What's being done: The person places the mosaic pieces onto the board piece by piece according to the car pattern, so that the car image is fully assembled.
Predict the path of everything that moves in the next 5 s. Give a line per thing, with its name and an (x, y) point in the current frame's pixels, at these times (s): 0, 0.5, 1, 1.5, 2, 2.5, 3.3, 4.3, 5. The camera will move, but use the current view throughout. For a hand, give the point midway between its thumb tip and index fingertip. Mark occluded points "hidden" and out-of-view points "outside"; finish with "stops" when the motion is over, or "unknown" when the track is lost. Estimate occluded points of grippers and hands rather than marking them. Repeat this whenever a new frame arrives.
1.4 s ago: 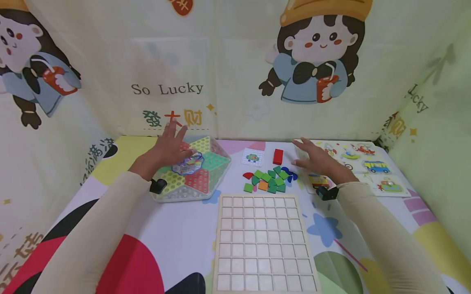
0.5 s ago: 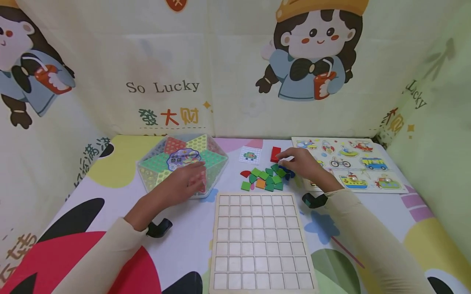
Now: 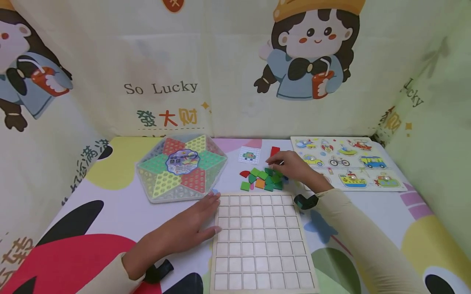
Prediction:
dark green quarter-circle tile: (272, 168) (270, 169) (268, 170) (268, 171) (272, 169) (268, 172) (258, 189) (247, 214) (246, 223)
left hand: (219, 217) (227, 253) (226, 259) unknown
right hand: (269, 165) (265, 167) (266, 171) (265, 173) (272, 172) (267, 173) (259, 190) (246, 214) (244, 224)

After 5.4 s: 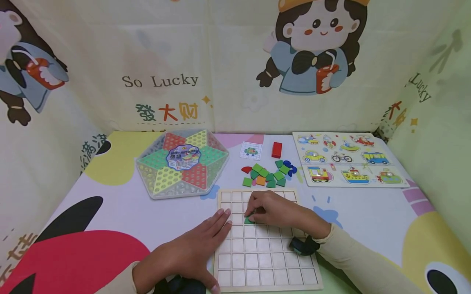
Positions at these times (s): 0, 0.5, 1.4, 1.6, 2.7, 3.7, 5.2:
light green square tile: (284, 170) (284, 170) hidden hidden (283, 170) (280, 172) (272, 182)
right hand: (247, 222) (251, 211) (277, 177) (284, 173) (285, 167) (279, 172) (272, 181)

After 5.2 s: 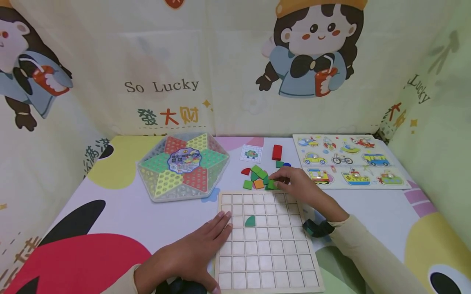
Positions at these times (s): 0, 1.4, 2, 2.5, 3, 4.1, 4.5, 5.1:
light green square tile: (272, 184) (260, 220) stops
right hand: (272, 183) (259, 220) (258, 222) (266, 208) (285, 187) (286, 185) stops

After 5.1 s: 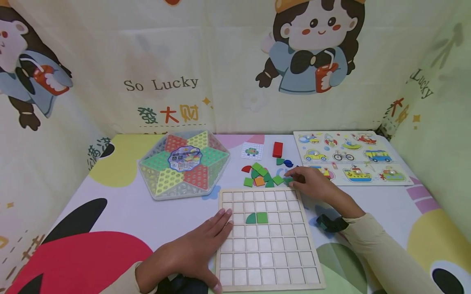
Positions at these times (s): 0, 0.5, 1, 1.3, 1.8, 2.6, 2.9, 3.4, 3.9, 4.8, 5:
dark green quarter-circle tile: (288, 180) (289, 179) (289, 182) (286, 186) (281, 193) (274, 204) (273, 212) (272, 217) stops
right hand: (289, 183) (291, 180) (288, 182) (285, 186) (282, 193) (273, 205) (271, 212) (270, 217) (269, 217) (274, 207) (278, 200)

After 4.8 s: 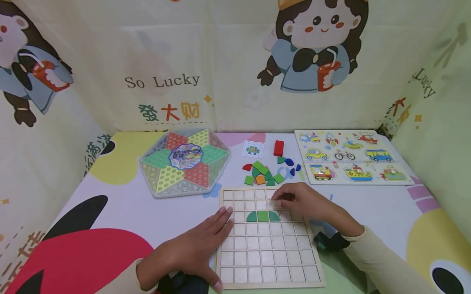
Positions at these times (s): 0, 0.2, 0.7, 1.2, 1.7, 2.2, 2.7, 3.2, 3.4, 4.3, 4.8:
right hand: (275, 205) (279, 199) (287, 184) (288, 168) (286, 159) (285, 156) (282, 160) (278, 166) (279, 162) (282, 157) (276, 165)

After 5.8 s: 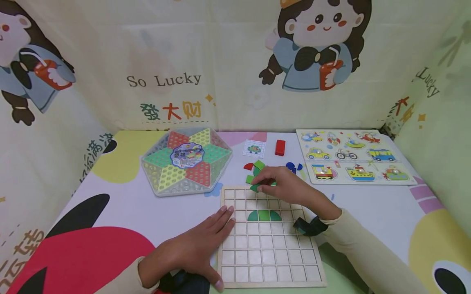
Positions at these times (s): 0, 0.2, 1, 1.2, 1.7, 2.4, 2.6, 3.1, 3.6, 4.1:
dark green quarter-circle tile: (254, 188) (248, 201) (240, 229) stops
right hand: (254, 190) (248, 202) (239, 230) (238, 230) (238, 231) (238, 228) (240, 220) (253, 198) (266, 183) (275, 175)

